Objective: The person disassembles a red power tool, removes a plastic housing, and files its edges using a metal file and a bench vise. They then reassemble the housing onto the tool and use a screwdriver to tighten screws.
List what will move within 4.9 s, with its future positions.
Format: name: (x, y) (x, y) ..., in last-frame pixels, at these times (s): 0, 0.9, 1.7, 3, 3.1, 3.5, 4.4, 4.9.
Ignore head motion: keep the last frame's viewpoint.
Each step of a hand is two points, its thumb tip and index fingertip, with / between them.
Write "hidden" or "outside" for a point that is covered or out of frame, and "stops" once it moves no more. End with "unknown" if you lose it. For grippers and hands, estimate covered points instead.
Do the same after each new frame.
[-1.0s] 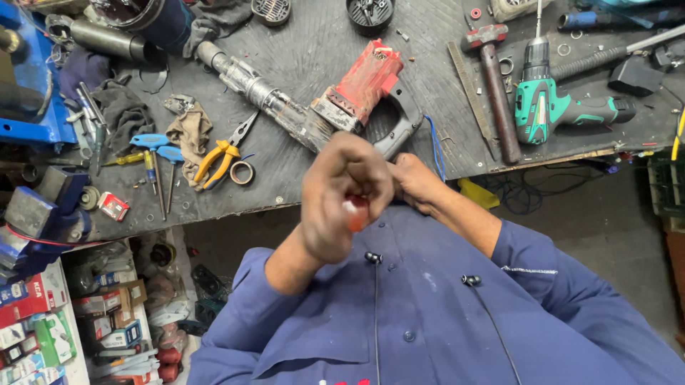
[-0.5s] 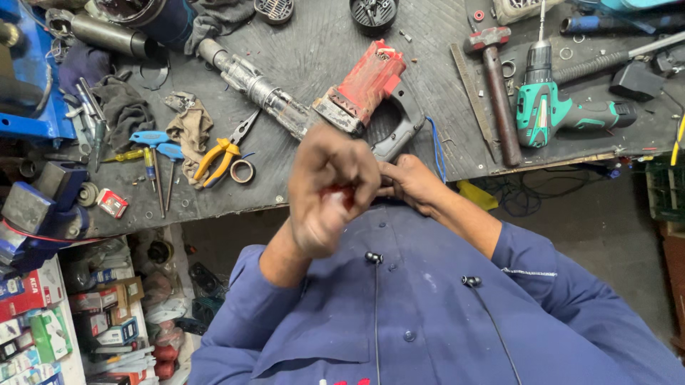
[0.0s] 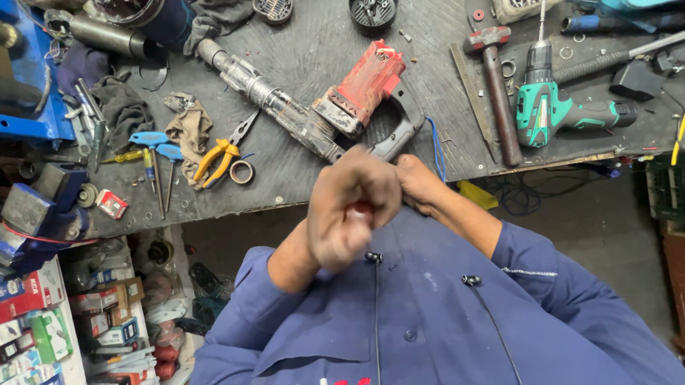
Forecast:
red-handled screwdriver: (360, 214) (359, 222) (358, 187) (352, 172) (351, 171) (346, 156) (335, 122) (342, 122)
left hand: (372, 196)/(380, 197) (349, 220)/(383, 200) (338, 177)/(359, 177) (349, 170)/(358, 183) (343, 170)/(358, 176) (346, 168)/(362, 180) (301, 129)/(343, 109) (305, 123)/(348, 110)
right hand: (379, 169)/(384, 184) (376, 169)/(387, 186) (374, 163)/(363, 172) (375, 157)/(366, 172) (377, 157)/(368, 171) (382, 160)/(380, 181) (386, 145)/(402, 125) (384, 146)/(400, 126)

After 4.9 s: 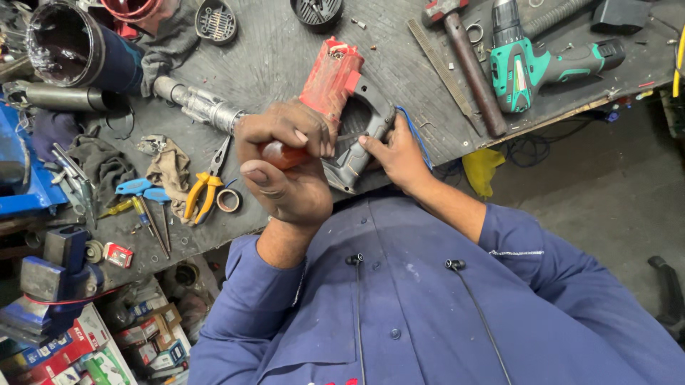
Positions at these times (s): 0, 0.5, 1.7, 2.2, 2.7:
red-handled screwdriver: (287, 155) (316, 191) (276, 182) (284, 171) (271, 100)
red and grey power tool: (319, 110) (307, 119) (304, 124) (305, 125) (315, 118)
left hand: (243, 172)/(294, 137) (279, 201)/(323, 170) (209, 213)/(267, 158) (214, 198)/(273, 150) (209, 103)/(256, 85)

